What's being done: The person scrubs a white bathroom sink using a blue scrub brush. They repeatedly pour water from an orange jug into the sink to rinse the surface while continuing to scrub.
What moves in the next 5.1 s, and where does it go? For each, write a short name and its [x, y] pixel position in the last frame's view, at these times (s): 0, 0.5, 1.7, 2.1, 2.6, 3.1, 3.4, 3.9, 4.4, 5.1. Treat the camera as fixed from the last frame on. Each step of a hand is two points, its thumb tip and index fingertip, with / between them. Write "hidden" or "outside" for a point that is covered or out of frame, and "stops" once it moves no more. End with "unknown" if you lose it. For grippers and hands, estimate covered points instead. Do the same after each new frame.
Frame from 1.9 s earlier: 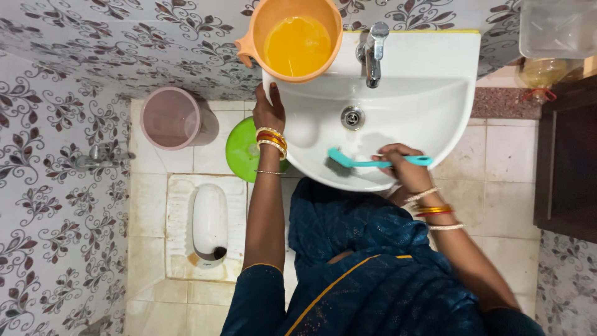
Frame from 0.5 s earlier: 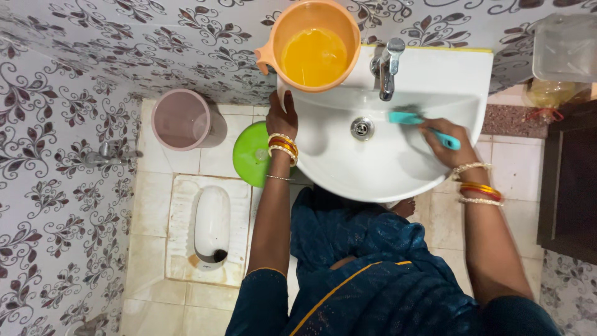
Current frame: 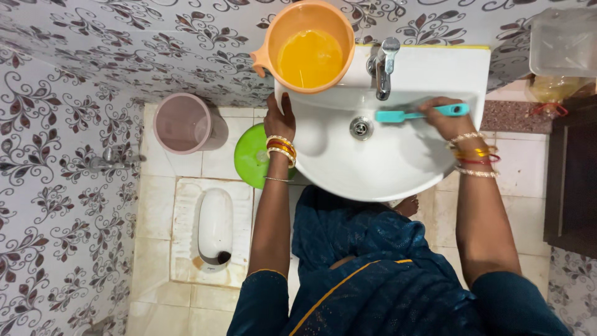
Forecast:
turquoise scrub brush: [420, 115] [387, 122] [359, 167] [366, 160] [361, 162] [373, 156] [401, 150] [343, 149] [343, 153] [443, 133]
right hand: [425, 110]/[422, 109] [388, 115]/[391, 117] [375, 172]/[370, 170] [372, 169]/[371, 163] [373, 168]/[368, 164] [380, 164]/[378, 157] [410, 153]/[407, 150] [372, 143]/[362, 144] [370, 148]/[360, 149] [448, 154]/[448, 147]

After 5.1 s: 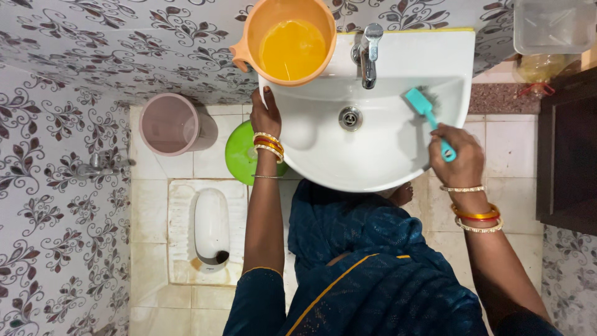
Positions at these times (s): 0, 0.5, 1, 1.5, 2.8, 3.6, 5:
turquoise scrub brush: [431, 120] [443, 123] [410, 106] [362, 113] [425, 128] [373, 156] [363, 154]
left hand: [265, 88]/[263, 87] [267, 87]/[262, 86] [266, 89]/[262, 88] [266, 89]/[262, 86] [265, 89]/[263, 87] [274, 93]/[256, 82] [287, 92]/[261, 76]
right hand: [437, 141]/[437, 134] [453, 138]/[455, 128] [422, 117]/[420, 106] [380, 108]/[378, 107] [429, 133]/[429, 132] [383, 159]/[383, 155] [378, 150]/[374, 151]

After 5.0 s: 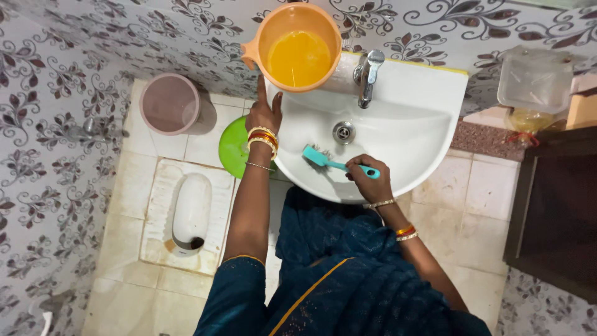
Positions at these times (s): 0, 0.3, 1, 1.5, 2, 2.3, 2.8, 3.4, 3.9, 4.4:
turquoise scrub brush: [340, 165] [366, 159] [327, 164] [351, 163] [350, 163] [384, 167] [358, 174] [394, 151] [352, 154] [360, 153]
right hand: [353, 164]/[350, 165] [372, 160]/[372, 159] [344, 164]/[338, 163] [360, 166]/[358, 162] [356, 167]/[355, 164] [393, 170]/[392, 168] [366, 176]/[367, 175] [394, 161]/[397, 160] [358, 158]/[359, 156] [360, 161]/[363, 158]

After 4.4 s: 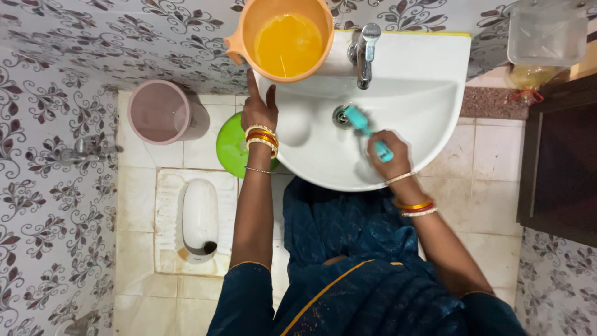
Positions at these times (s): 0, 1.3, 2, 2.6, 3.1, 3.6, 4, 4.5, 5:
turquoise scrub brush: [368, 133] [394, 129] [335, 149] [353, 147] [355, 158] [357, 164] [367, 162] [368, 158] [377, 161]
left hand: [271, 87]/[246, 68] [270, 85]/[246, 66] [270, 86]/[245, 67] [271, 87]/[245, 66] [271, 87]/[246, 66] [270, 84]/[246, 65] [272, 85]/[247, 66] [270, 84]/[244, 66] [258, 82]/[246, 66]
right hand: [370, 142]/[372, 138] [394, 139]/[396, 137] [344, 154]/[346, 153] [360, 148]/[360, 147] [366, 156]/[364, 155] [382, 158]/[376, 163] [384, 151]/[378, 157] [387, 143]/[381, 151] [399, 144]/[391, 150]

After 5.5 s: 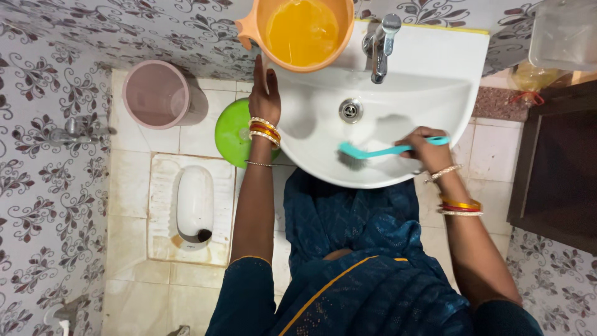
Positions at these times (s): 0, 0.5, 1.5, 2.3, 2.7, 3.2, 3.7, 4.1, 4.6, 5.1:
turquoise scrub brush: [391, 150] [363, 137] [371, 107] [371, 105] [447, 102] [463, 100] [434, 114] [360, 145] stops
right hand: [408, 137]/[400, 143] [376, 126]/[374, 130] [382, 118]/[380, 112] [383, 115]/[383, 107] [449, 112]/[452, 107] [467, 101]/[469, 99] [443, 105]/[445, 104] [377, 139]/[376, 143] [376, 144]/[373, 149] [374, 136]/[371, 140]

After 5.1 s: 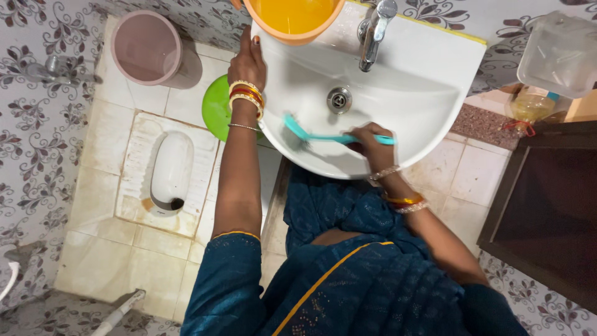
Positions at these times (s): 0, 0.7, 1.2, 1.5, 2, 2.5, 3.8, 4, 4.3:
turquoise scrub brush: [336, 138] [320, 92] [322, 80] [372, 111] [363, 119] [351, 113] [356, 148] [345, 117] [360, 144]
left hand: [257, 41]/[249, 26] [246, 35]/[248, 37] [249, 37]/[248, 47] [252, 40]/[246, 51] stops
right hand: [356, 130]/[353, 135] [338, 94]/[335, 93] [335, 88]/[334, 83] [381, 112]/[381, 108] [376, 134]/[377, 125] [363, 134]/[359, 128] [360, 166]/[362, 151] [345, 137]/[351, 123] [370, 166]/[370, 151]

